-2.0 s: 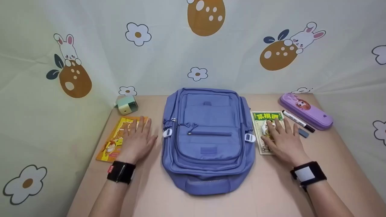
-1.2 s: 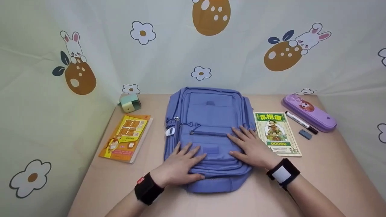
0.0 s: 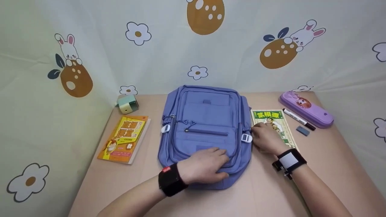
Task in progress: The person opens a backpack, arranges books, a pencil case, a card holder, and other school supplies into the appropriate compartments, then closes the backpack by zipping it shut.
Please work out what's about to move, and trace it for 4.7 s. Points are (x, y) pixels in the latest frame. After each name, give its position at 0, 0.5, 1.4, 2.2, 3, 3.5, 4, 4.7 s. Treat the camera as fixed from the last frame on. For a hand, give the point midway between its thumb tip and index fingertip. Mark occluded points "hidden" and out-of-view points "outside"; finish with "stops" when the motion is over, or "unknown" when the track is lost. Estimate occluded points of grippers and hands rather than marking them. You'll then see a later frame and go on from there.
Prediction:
left hand: (225, 171) (235, 167) (230, 162) (231, 167) (227, 164) (227, 165) (214, 172) (213, 164)
right hand: (249, 135) (247, 134) (249, 139) (250, 150) (250, 155) (249, 163) (250, 163) (247, 172)

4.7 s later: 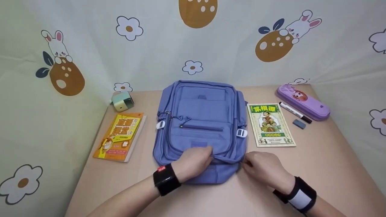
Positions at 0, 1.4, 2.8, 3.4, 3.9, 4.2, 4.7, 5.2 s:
left hand: (209, 160) (201, 161) (180, 159) (176, 161) (167, 156) (176, 157) stops
right hand: (244, 167) (231, 175) (212, 174) (196, 173) (201, 171) (207, 173) (187, 171) (217, 163)

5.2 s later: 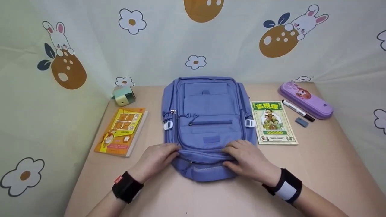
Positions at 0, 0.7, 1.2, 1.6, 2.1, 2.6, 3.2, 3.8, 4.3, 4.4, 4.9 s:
left hand: (178, 153) (177, 155) (182, 175) (183, 172) (179, 170) (162, 163) (166, 165) (162, 160) (158, 153) stops
right hand: (219, 159) (216, 161) (216, 160) (217, 160) (217, 160) (217, 161) (191, 163) (193, 161) (190, 164) (187, 163) (179, 162)

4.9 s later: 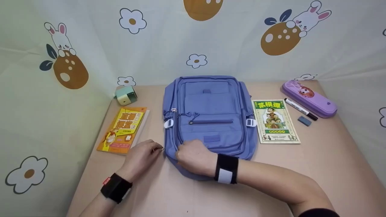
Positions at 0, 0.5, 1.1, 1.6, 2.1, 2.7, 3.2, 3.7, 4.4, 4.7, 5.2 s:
left hand: (158, 151) (158, 138) (161, 123) (167, 121) (192, 160) (192, 145) (187, 120) (187, 116) (179, 114) stops
right hand: (180, 161) (183, 160) (183, 160) (183, 162) (209, 164) (213, 147) (232, 124) (245, 115) (242, 117) (255, 108) (276, 131)

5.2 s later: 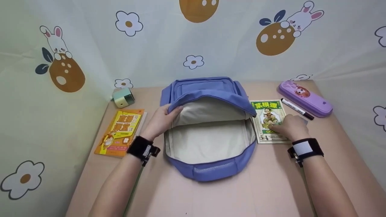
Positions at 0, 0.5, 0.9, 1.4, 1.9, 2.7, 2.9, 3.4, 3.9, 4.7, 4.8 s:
green and cream book: (271, 121) (270, 121) (270, 119) (281, 111) (275, 105) (214, 148) (213, 133) (209, 125) (210, 127) stops
right hand: (274, 130) (274, 130) (274, 126) (294, 110) (293, 106) (223, 142) (223, 132) (218, 122) (223, 127) (243, 106) (241, 108)

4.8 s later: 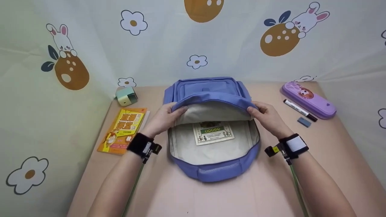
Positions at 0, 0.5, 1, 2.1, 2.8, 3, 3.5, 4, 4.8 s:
orange and yellow book: (124, 130) (124, 130) (124, 130) (125, 132) (130, 130) (129, 124) (166, 135) (201, 157) (202, 140)
left hand: (182, 113) (182, 114) (177, 110) (121, 139) (115, 130) (116, 123) (148, 129) (187, 152) (186, 144)

